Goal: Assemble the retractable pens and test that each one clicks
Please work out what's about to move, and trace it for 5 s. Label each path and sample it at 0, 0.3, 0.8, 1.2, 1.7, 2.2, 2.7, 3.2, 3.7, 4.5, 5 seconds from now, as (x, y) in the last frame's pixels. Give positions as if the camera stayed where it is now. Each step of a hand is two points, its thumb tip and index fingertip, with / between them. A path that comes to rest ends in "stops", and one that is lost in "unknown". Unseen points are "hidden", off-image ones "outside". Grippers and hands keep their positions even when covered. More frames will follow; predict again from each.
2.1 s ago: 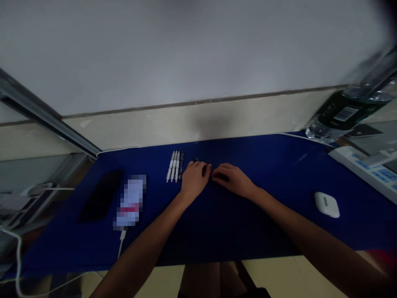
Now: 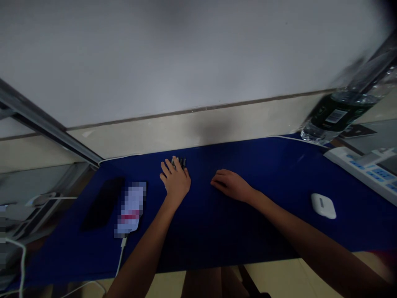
bunch of retractable pens: (177, 165) (177, 165) (182, 166) (192, 170) (206, 175) (210, 175) (207, 173) (207, 174) (207, 175) (205, 175) (203, 176)
left hand: (185, 169)/(175, 158) (183, 169)/(172, 160) (189, 170)/(182, 160) (216, 186)/(219, 173) (217, 184)/(221, 169) (208, 175)/(209, 162) (207, 173)/(205, 161) (207, 173)/(207, 161) (207, 175)/(207, 161) (208, 175)/(207, 161) (197, 165)/(200, 157)
right hand: (212, 183)/(213, 186) (212, 183)/(213, 186) (213, 182)/(214, 185) (221, 169)/(217, 166) (225, 170)/(220, 162) (223, 166)/(221, 160) (216, 177)/(215, 164) (219, 174)/(214, 162) (219, 178)/(213, 164) (219, 173)/(216, 164) (220, 176)/(220, 176)

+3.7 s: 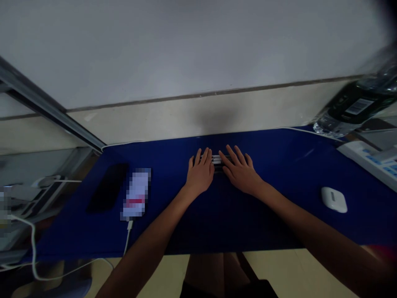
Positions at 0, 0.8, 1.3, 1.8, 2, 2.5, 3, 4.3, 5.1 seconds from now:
left hand: (213, 164)/(213, 151) (214, 164)/(213, 150) (204, 153)/(206, 146) (191, 149)/(201, 148) (190, 149)/(201, 149) (225, 173)/(218, 149) unknown
right hand: (225, 168)/(220, 153) (226, 162)/(223, 154) (226, 166)/(227, 166) (227, 167)/(226, 166) (227, 167)/(225, 166) (227, 165)/(223, 166) (226, 164)/(223, 166) (229, 165)/(226, 166) (229, 165)/(227, 166)

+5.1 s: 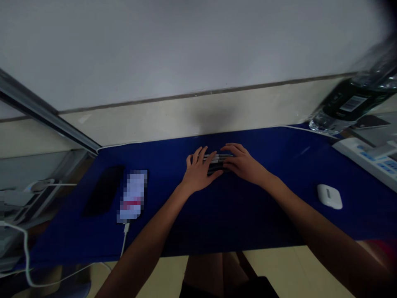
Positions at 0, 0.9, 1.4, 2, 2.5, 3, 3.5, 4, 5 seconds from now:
left hand: (222, 171)/(216, 152) (216, 168)/(213, 152) (216, 168)/(213, 153) (216, 168)/(212, 154) (217, 168)/(214, 153) (212, 169)/(208, 151) (209, 168)/(204, 152) (209, 168)/(205, 151) (180, 146)/(190, 136)
right hand: (226, 165)/(224, 166) (222, 169)/(219, 167) (223, 168)/(215, 158) (222, 168)/(216, 152) (224, 168)/(218, 152) (226, 167)/(219, 151) (226, 167)/(219, 151) (225, 167)/(219, 151) (252, 140)/(237, 137)

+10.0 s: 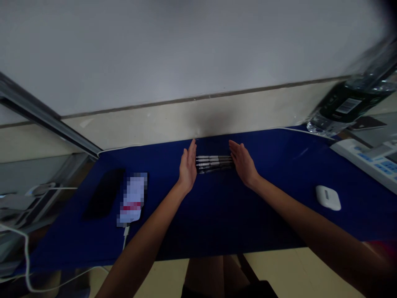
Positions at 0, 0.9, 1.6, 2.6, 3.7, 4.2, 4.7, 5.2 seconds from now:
right hand: (243, 144)/(229, 140) (244, 143)/(232, 139) (246, 141)/(231, 139) (243, 145)/(230, 139) (240, 145)/(229, 139) (246, 142)/(233, 137) (243, 144)/(230, 142) (222, 165)/(213, 158)

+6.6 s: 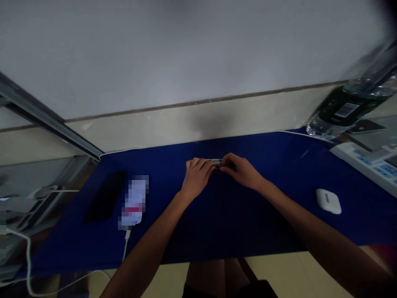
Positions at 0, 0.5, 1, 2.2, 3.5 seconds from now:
left hand: (214, 168)/(215, 165) (214, 168)/(215, 165) (215, 168)/(215, 166) (216, 168)/(217, 165) (202, 158)/(204, 164)
right hand: (222, 168)/(223, 165) (222, 169)/(222, 166) (222, 169)/(220, 165) (222, 167)/(218, 164) (240, 152)/(234, 151)

